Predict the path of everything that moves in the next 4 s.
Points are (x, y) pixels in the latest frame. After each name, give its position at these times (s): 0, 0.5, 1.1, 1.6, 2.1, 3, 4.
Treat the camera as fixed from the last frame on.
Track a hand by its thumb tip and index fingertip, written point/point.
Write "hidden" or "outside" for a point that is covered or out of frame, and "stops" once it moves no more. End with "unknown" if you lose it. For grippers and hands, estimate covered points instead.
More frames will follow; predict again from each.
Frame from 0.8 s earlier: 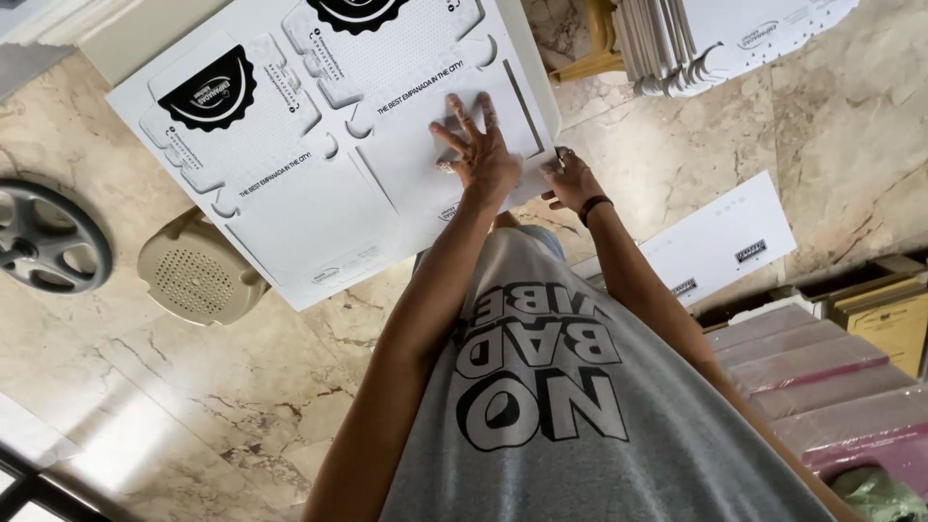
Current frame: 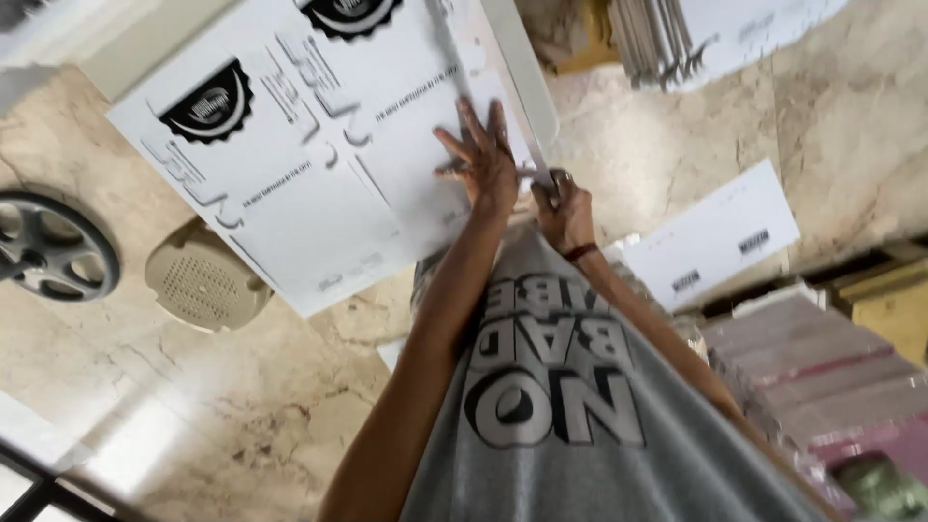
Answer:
white printed empanada box blank: (413, 99) (418, 98) (407, 131) (418, 115) (428, 102) (420, 98) (434, 110)
white printed empanada box blank: (276, 181) (269, 182) (264, 189) (279, 173) (281, 189) (263, 188) (285, 208)
white die-cut cardboard sheet frame: (342, 145) (345, 141) (352, 142) (358, 134) (359, 143) (336, 133) (329, 138)
left hand: (503, 164)/(493, 100) (425, 203)/(454, 155) (407, 204)/(451, 161) (428, 196)/(455, 160) (407, 180)/(462, 155) (416, 189)/(461, 155) (485, 246)/(485, 221)
right hand: (537, 182)/(548, 179) (489, 202)/(480, 221) (431, 244)/(431, 251) (422, 236)/(436, 259) (422, 229)/(422, 226) (396, 236)/(400, 234) (515, 184)/(503, 186)

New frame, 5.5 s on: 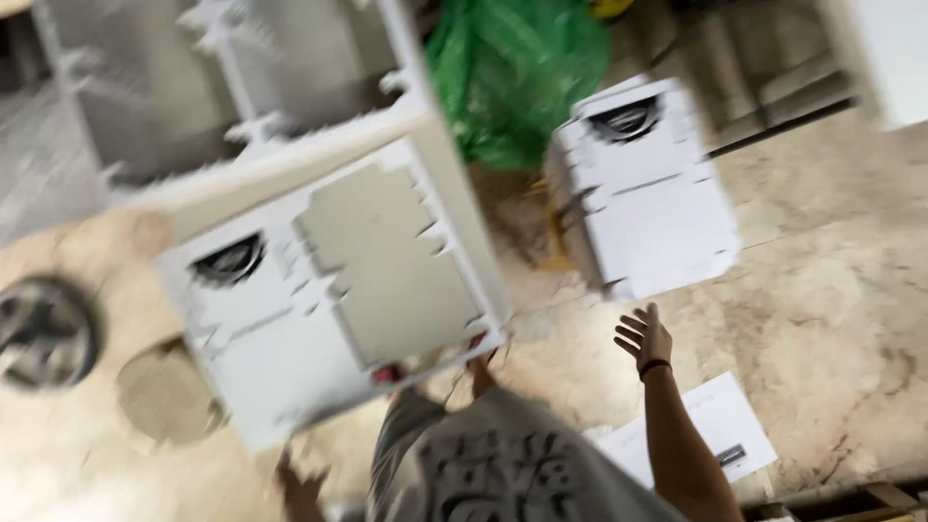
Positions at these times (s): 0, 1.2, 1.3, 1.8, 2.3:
white printed empanada box blank: (258, 331) (308, 298) (314, 296) stops
white die-cut cardboard sheet frame: (331, 297) (389, 280) stops
left hand: (300, 454)/(282, 439) (355, 370)/(312, 326) (367, 367)/(322, 323) (382, 378)/(357, 322) (384, 378)/(365, 318)
right hand: (652, 305)/(631, 313) (390, 386)/(400, 377) (383, 386)/(398, 377) (398, 384)/(401, 391) (391, 389)/(396, 398)

